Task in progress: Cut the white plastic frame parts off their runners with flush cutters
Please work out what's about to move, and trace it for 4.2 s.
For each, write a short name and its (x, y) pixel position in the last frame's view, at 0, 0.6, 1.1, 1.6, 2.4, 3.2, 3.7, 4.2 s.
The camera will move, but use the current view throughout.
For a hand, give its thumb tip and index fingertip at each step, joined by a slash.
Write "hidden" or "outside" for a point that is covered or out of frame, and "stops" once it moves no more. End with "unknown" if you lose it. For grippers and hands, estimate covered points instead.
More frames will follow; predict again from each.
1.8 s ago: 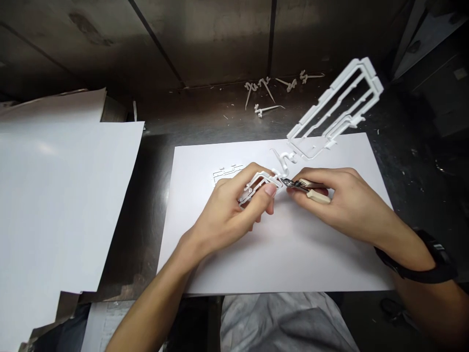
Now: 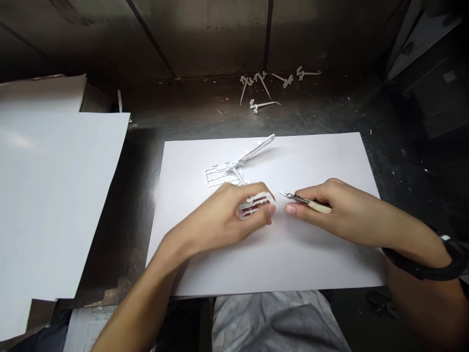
flush cutters with cream handles: (304, 201) (320, 163) (305, 173) (313, 165) (316, 154) (343, 148) (332, 157) (307, 174)
white plastic frame part: (256, 203) (263, 224) stops
white plastic frame with S-shaped runner: (256, 151) (263, 159) (311, 221) (276, 197) (251, 180) (213, 183) (204, 182) (243, 180)
left hand: (278, 214)/(275, 219) (248, 171)/(248, 169) (263, 190)/(286, 188) (286, 187)/(293, 178) (222, 142)/(276, 148) (229, 162)/(221, 175) (227, 160)/(219, 180) (250, 153)/(249, 165)
right hand: (284, 207)/(320, 217) (299, 164)/(319, 183) (288, 179)/(291, 199) (291, 168)/(288, 180) (295, 152)/(295, 170) (312, 152)/(315, 174) (303, 158)/(310, 183) (289, 175)/(307, 188)

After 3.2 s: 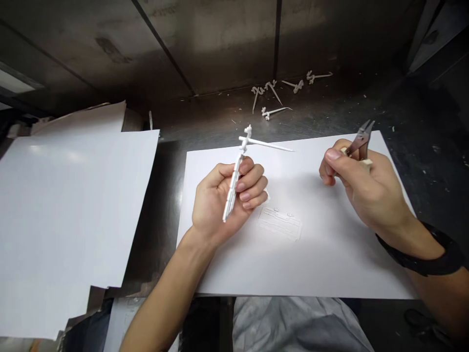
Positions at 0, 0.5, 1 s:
flush cutters with cream handles: (358, 149) (348, 158) (322, 175)
white plastic frame with S-shaped runner: (233, 188) (226, 187) (259, 183)
left hand: (246, 168)/(239, 179) (244, 166)/(237, 185) (265, 159)/(264, 169)
right hand: (326, 154)/(330, 176) (318, 160)/(326, 184) (304, 177)/(323, 189)

